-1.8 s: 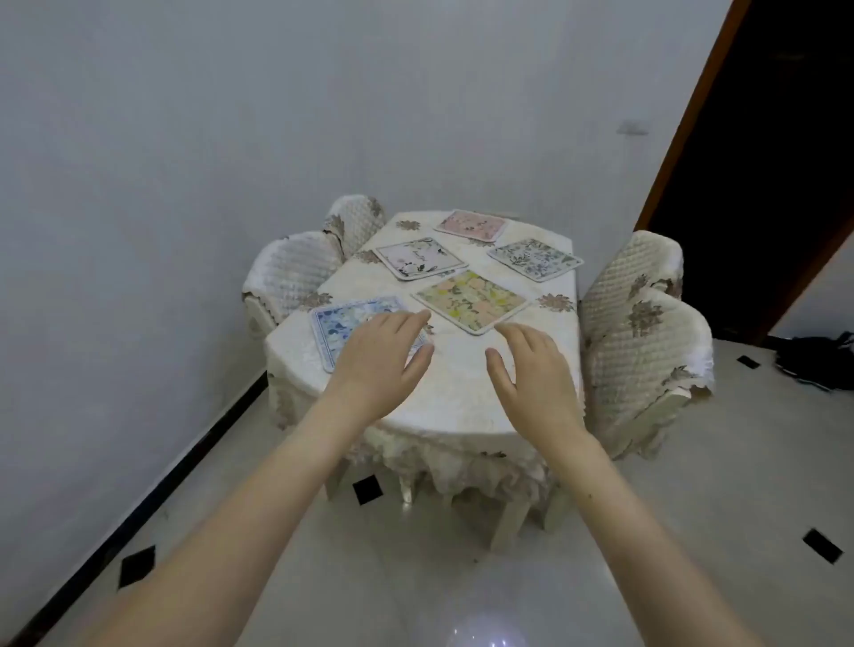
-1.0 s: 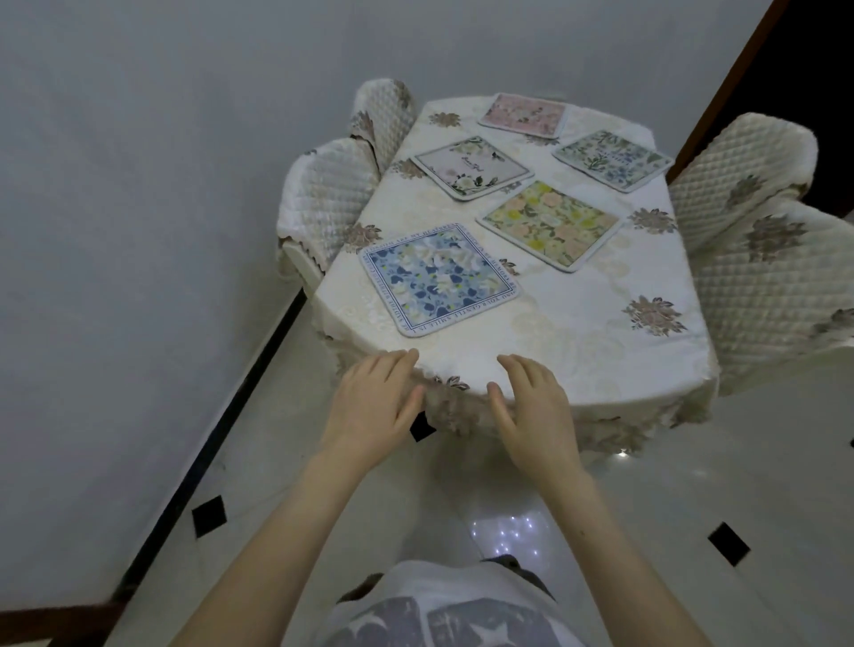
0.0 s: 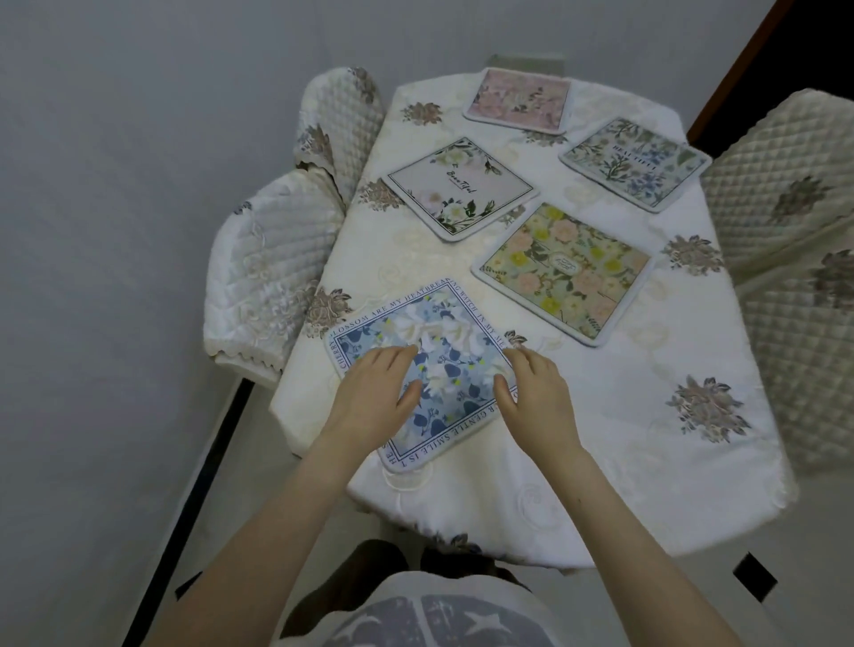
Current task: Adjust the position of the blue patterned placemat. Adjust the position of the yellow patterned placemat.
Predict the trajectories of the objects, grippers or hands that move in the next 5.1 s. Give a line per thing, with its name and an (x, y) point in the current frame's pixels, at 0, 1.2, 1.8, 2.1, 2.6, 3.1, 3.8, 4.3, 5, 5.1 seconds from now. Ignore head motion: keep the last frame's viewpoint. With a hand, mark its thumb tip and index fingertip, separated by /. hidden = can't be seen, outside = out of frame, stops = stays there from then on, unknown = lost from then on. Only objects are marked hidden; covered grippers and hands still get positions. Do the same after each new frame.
blue floral placemat with lettered border: (427, 368) (417, 360) (400, 332) (390, 325) stops
yellow floral placemat: (566, 269) (566, 269) (566, 269) (566, 269) (566, 269) (566, 269) (564, 266) (571, 295) (582, 370) (581, 370)
left hand: (417, 378)/(414, 345) (356, 376)/(355, 349) (339, 321)/(345, 300) (339, 320)/(337, 295) (368, 335)/(366, 315) (459, 302)/(463, 280) (515, 268)/(489, 250) (523, 312)/(496, 295) (517, 401)/(493, 371) (510, 397)/(496, 374)
right hand: (501, 378)/(506, 355) (479, 365)/(494, 353) (448, 355)/(467, 349) (433, 352)/(450, 343) (430, 353)/(436, 337) (516, 330)/(534, 311) (585, 311)/(596, 311) (626, 343)/(630, 335) (645, 444)/(638, 429) (653, 444)/(640, 427)

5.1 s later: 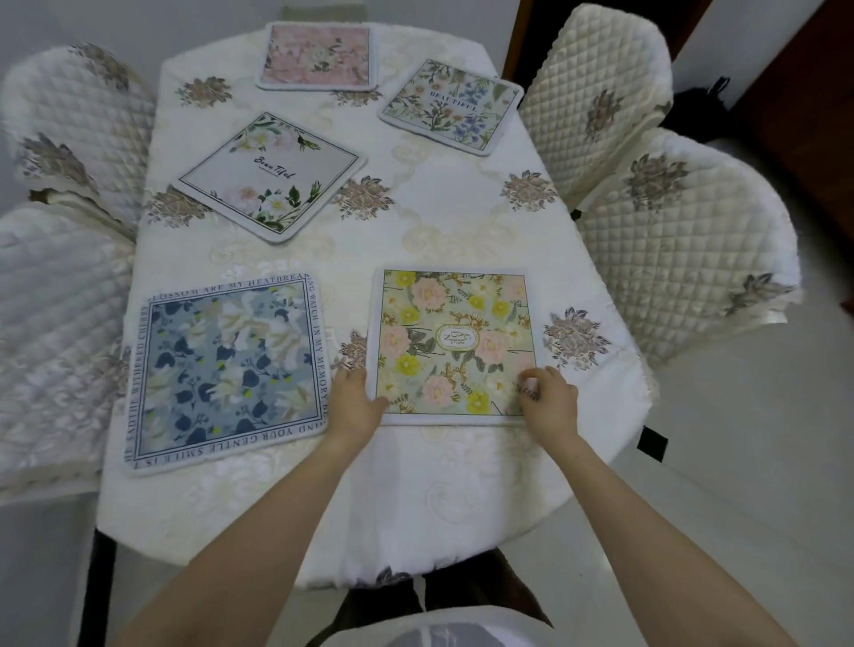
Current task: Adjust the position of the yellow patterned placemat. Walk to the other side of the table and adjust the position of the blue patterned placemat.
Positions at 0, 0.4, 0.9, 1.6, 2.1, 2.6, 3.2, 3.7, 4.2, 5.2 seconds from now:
yellow floral placemat: (455, 340) (483, 327) (522, 303) (522, 301) (514, 296) stops
left hand: (387, 399)/(367, 379) (412, 395)/(406, 371) (476, 368)/(460, 350) (521, 356)/(505, 327) (556, 318)/(539, 299) (724, 452)/(722, 407) outside outside outside (805, 36)/(782, 29)
right hand: (533, 395)/(519, 382) (580, 378)/(558, 355) (622, 334)/(600, 320) (573, 340)/(564, 316) (623, 319)/(619, 301) (815, 494)/(817, 459) outside outside outside (817, 36)/(803, 26)

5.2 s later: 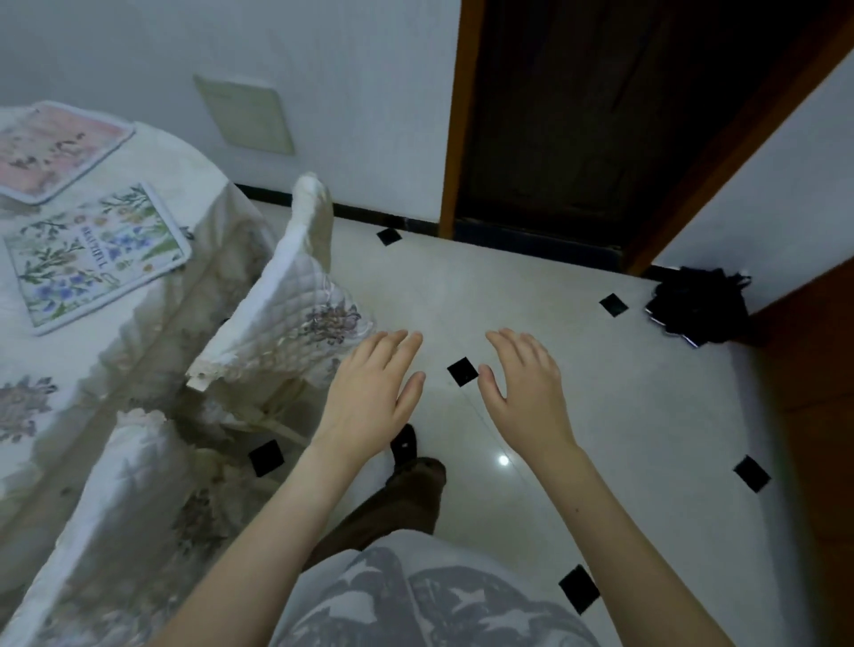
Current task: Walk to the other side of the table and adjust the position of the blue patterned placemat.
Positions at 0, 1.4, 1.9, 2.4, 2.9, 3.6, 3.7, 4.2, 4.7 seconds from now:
blue wildflower BEAUTIFUL placemat: (96, 253) (96, 253) (96, 253) (96, 253) (96, 253) (96, 253) (98, 248) (106, 265) (103, 274)
left hand: (418, 370)/(413, 335) (290, 72)/(265, 73) (194, 84)/(172, 95) (120, 88)/(94, 100) (88, 84)/(68, 101) (95, 192)/(73, 211) (104, 216)/(86, 241) (131, 242)/(121, 266) (136, 227)/(142, 249)
right hand: (485, 368)/(491, 335) (301, 59)/(283, 53) (206, 71)/(183, 68) (116, 73)/(88, 76) (62, 74)/(31, 84) (67, 169)/(43, 182) (80, 185)/(58, 194) (98, 207)/(68, 213) (69, 215)/(39, 232)

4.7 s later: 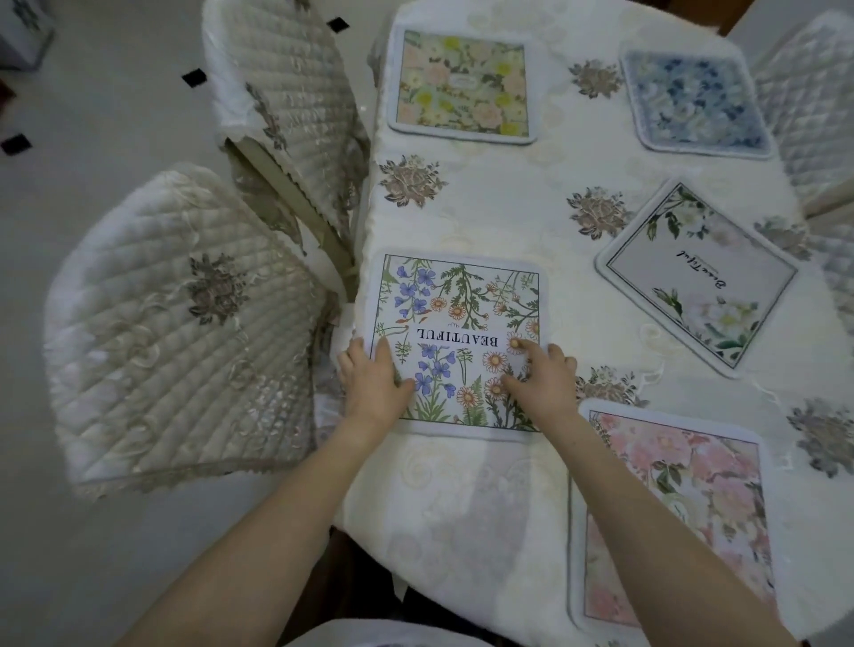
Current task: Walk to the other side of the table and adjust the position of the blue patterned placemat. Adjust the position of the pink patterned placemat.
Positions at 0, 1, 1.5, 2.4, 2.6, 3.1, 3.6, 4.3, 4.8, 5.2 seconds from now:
pink floral placemat: (675, 514) (675, 514) (675, 514) (675, 514) (672, 521) (657, 511) (653, 517) (663, 526) stops
left hand: (411, 378)/(385, 345) (456, 403)/(445, 365) (529, 539)/(533, 481) (641, 573)/(633, 522) (629, 577)/(611, 524) (623, 579)/(588, 532) (624, 602)/(589, 555) (646, 613)/(635, 563) (811, 577)/(789, 520) outside
right hand: (504, 375)/(519, 343) (524, 394)/(533, 360) (619, 574)/(648, 530) (788, 622)/(801, 578) (773, 598)/(780, 552) (745, 592)/(757, 537) (745, 594)/(750, 538) (731, 610)/(720, 570) outside outside

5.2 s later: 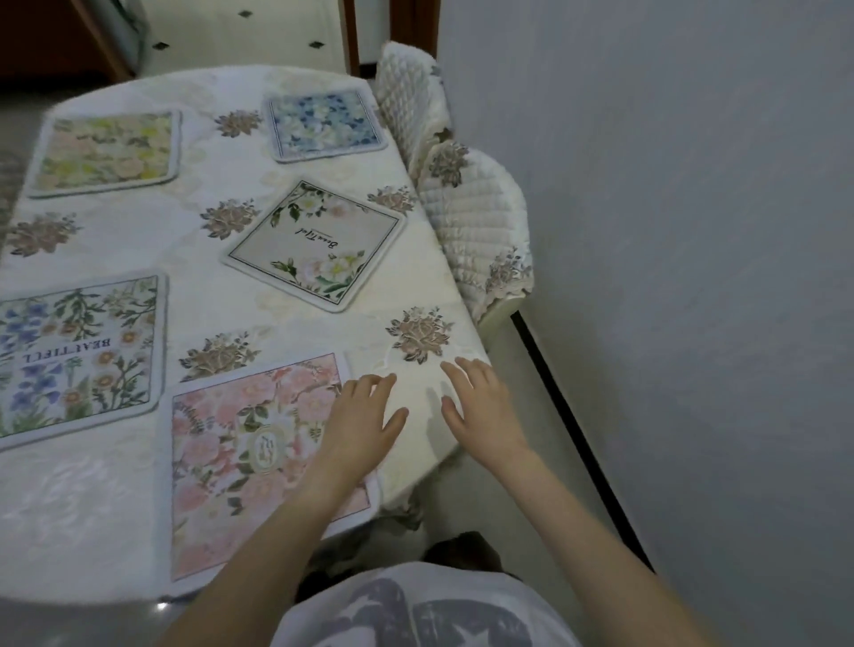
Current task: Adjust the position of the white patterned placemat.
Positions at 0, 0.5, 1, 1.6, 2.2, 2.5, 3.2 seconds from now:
white floral placemat with script: (316, 239) (316, 239) (316, 239) (322, 237) (345, 249) (356, 253) (362, 254)
left hand: (404, 405)/(391, 373) (399, 346)/(377, 321) (291, 271)/(270, 254) (258, 249)/(238, 241) (299, 282)/(268, 283) (324, 295)/(290, 299) (332, 295)/(297, 298)
right hand: (448, 395)/(447, 362) (444, 320)/(438, 296) (345, 268)/(342, 247) (308, 299)/(300, 271) (376, 302)/(351, 283) (403, 301)/(375, 286) (408, 300)/(383, 287)

